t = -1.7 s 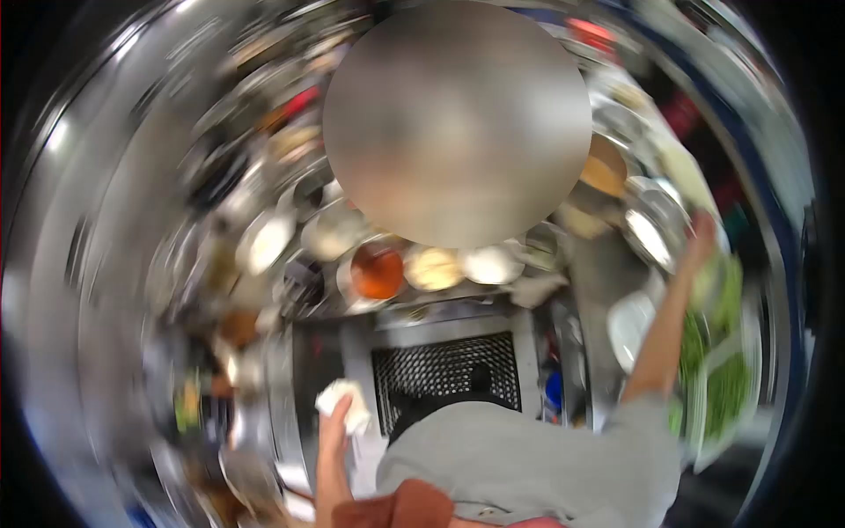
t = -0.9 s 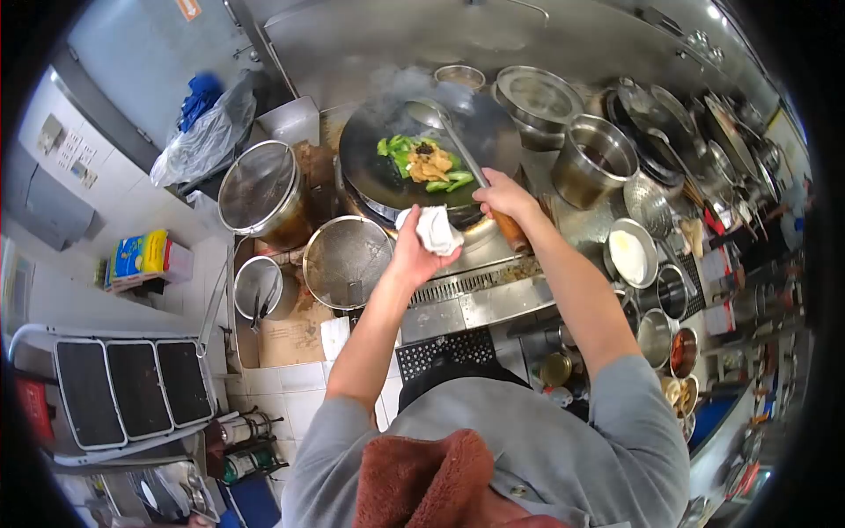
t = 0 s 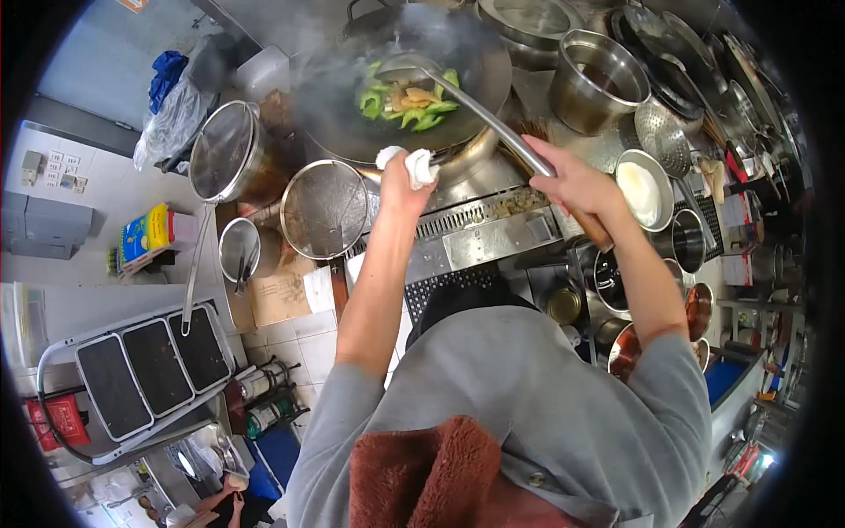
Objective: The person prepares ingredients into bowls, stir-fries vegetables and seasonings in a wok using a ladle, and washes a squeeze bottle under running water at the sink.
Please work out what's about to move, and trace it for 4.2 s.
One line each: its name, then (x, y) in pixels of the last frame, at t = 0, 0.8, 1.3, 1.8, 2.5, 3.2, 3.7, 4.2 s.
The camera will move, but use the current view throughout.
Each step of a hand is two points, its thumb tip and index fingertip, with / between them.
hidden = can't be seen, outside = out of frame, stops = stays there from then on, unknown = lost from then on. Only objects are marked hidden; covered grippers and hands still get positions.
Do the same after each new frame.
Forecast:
long steel ladle with wooden handle: (502, 131) (500, 136) (701, 322) (706, 335) (714, 348) (710, 359) (667, 378) (660, 389)
white folded cloth: (411, 165) (403, 155) (381, 266) stops
metal sauce spoon: (629, 255) (629, 255) (629, 255) (629, 255) (627, 259) (606, 267) (631, 249) (617, 253)
left hand: (406, 153)/(414, 150) (395, 139)/(405, 137) (405, 264)/(385, 252) (436, 268)/(414, 242) (634, 248)/(646, 242) (608, 262)/(599, 271) (614, 255)/(605, 256) (602, 255)/(593, 252)
right hand: (537, 189)/(526, 142) (498, 215)/(498, 187) (679, 353)/(685, 334) (696, 350)/(694, 354) (703, 375)/(703, 357) (702, 394)/(703, 375) (657, 414)/(654, 401) (649, 419)/(648, 400)

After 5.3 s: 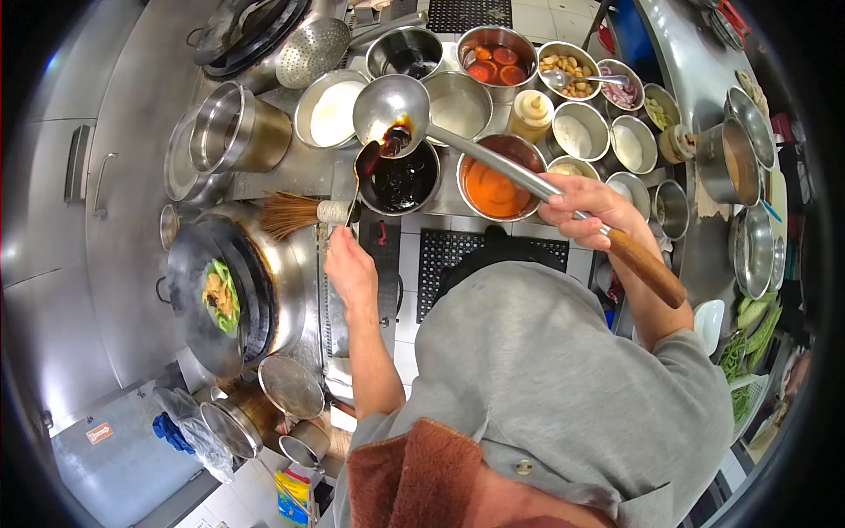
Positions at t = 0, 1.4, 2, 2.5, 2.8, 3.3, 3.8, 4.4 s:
long steel ladle with wooden handle: (510, 169) (519, 166) (247, 220) (204, 304) (206, 304) (212, 301) (202, 308) (210, 300)
left hand: (350, 232)/(346, 227) (358, 248)/(355, 244) (372, 301)/(355, 283) (277, 374)/(266, 370) (234, 361)/(224, 360) (239, 349)/(230, 347) (254, 369)/(244, 366) (250, 356)/(230, 355)
right hand: (555, 198)/(531, 189) (565, 191)/(542, 183) (291, 213)/(272, 220) (218, 300)/(218, 294) (224, 305)/(220, 297) (220, 303)/(222, 299) (212, 313)/(213, 307) (224, 311)/(217, 298)

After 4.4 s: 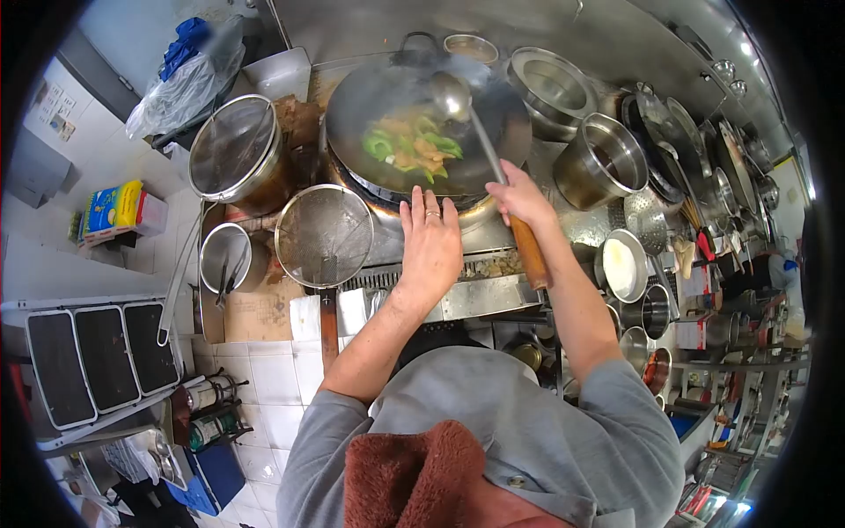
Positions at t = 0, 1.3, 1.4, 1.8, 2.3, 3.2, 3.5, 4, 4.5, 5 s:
long steel ladle with wooden handle: (494, 161) (468, 304) (483, 354) (496, 425) (510, 459) (528, 475) (521, 473) (512, 468) (519, 470) (527, 479)
long thin metal seasoning spoon: (644, 438) (644, 438) (644, 438) (605, 485) (610, 478) (591, 489) (611, 472) (615, 445) (616, 458) (598, 477)
left hand: (449, 233)/(442, 199) (460, 302)/(471, 311) (467, 353)/(486, 363) (462, 453)/(464, 441) (481, 485)/(480, 474) (503, 495)/(504, 486) (496, 493)/(498, 484) (484, 492)/(485, 480) (490, 493)/(491, 482) (504, 497)/(505, 489)
right hand: (489, 186)/(489, 166) (629, 456)/(632, 454) (629, 449)/(632, 449) (618, 495)/(613, 494) (615, 496)/(612, 490) (605, 513)/(601, 506) (617, 494)/(615, 487) (624, 463)/(620, 456) (622, 481)/(619, 474) (607, 498)/(604, 493)

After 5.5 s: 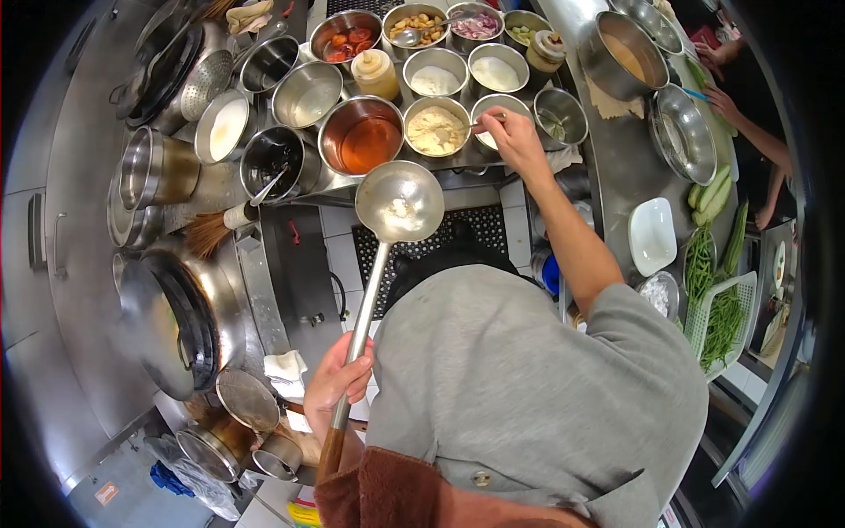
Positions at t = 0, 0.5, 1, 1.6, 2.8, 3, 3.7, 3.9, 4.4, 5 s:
long steel ladle with wooden handle: (367, 309) (369, 304) (372, 304) (374, 314) (170, 379) (173, 371) (165, 377) (167, 374) (174, 378) (176, 387)
squeeze bottle of amber liquid: (375, 75) (375, 75) (375, 75) (375, 75) (228, 72) (162, 177) (123, 286) (124, 281) (119, 268) (120, 270)
left hand: (370, 358)/(372, 347) (370, 353)/(372, 343) (375, 354)/(376, 342) (379, 358)/(382, 345) (169, 370)/(170, 371) (167, 360)/(168, 362) (166, 370)/(167, 371) (161, 366)/(161, 363) (165, 369)/(165, 366) (167, 378)/(167, 374)
right hand: (487, 116)/(483, 120) (497, 116)/(490, 120) (504, 115)/(495, 120) (478, 102)/(487, 91) (222, 80)/(217, 29) (157, 193)/(137, 145) (135, 309)/(124, 308) (136, 306)/(130, 305) (132, 295)/(122, 295) (131, 301)/(118, 299)

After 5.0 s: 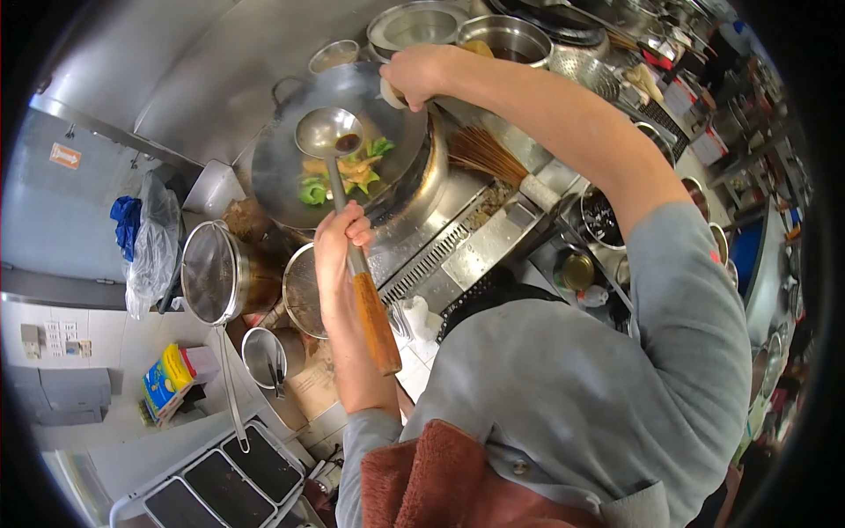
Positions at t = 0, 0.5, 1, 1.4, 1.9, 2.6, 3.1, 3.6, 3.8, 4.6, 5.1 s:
long steel ladle with wooden handle: (347, 227) (330, 214) (313, 204) (371, 175) (338, 203) (305, 235) (356, 222) (337, 224) (328, 204) (376, 143) (415, 151)
squeeze bottle of amber liquid: (438, 73) (539, 104) (730, 233) (688, 243) stops
squeeze bottle of dark sauce: (733, 340) (733, 340) (733, 340) (733, 340) (747, 338) (580, 71) (400, 93) (426, 92) (535, 112) (753, 345) (739, 343)
left hand: (352, 206)/(354, 204) (340, 205)/(339, 210) (322, 187)/(321, 189) (396, 163)/(400, 166) (398, 144)/(402, 146) (306, 219)/(315, 205) (373, 221)/(368, 211) (346, 217)/(349, 207) (342, 191)/(337, 191) (391, 138)/(395, 129) (433, 143)/(430, 139)
right hand: (422, 106)/(401, 81) (534, 95)/(534, 58) (730, 228)/(747, 222) (740, 307)/(760, 308) (743, 334)/(756, 339) (572, 86)/(582, 32) (411, 102)/(382, 86) (424, 112)/(408, 63) (530, 129)/(537, 77) (749, 339)/(766, 345) (734, 339)/(748, 347)

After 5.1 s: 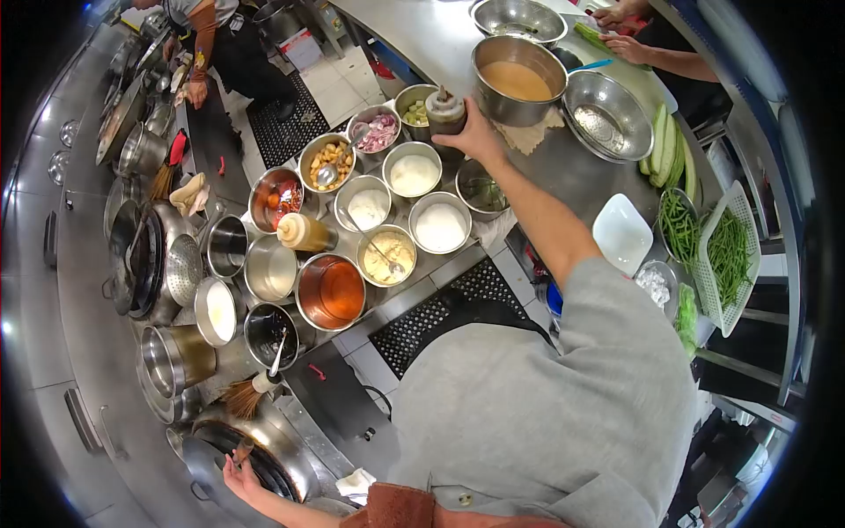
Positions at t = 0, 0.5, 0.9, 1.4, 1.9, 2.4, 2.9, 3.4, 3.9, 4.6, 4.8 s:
squeeze bottle of dark sauce: (446, 121) (458, 140) (458, 140) (458, 140) (458, 140) (458, 140) (458, 140) (458, 140) (466, 107) (664, 356) (671, 442)
left hand: (226, 460)/(226, 453) (229, 460)/(230, 455) (245, 480)/(239, 471) (333, 492)/(319, 487) (340, 504)/(327, 506) (330, 500)/(318, 506) (329, 404)/(323, 398) (343, 363)/(326, 358) (402, 356)/(395, 347) (613, 344)/(636, 338) (592, 380)/(595, 371)
right hand: (435, 139)/(458, 98) (500, 245)/(506, 235) (502, 233)/(503, 229) (374, 358)/(366, 351) (193, 518)/(199, 518) (170, 474)/(193, 486) (254, 400)/(250, 387) (474, 186)/(493, 156) (465, 115)/(476, 73) (673, 408)/(718, 361) (664, 465)/(701, 450)

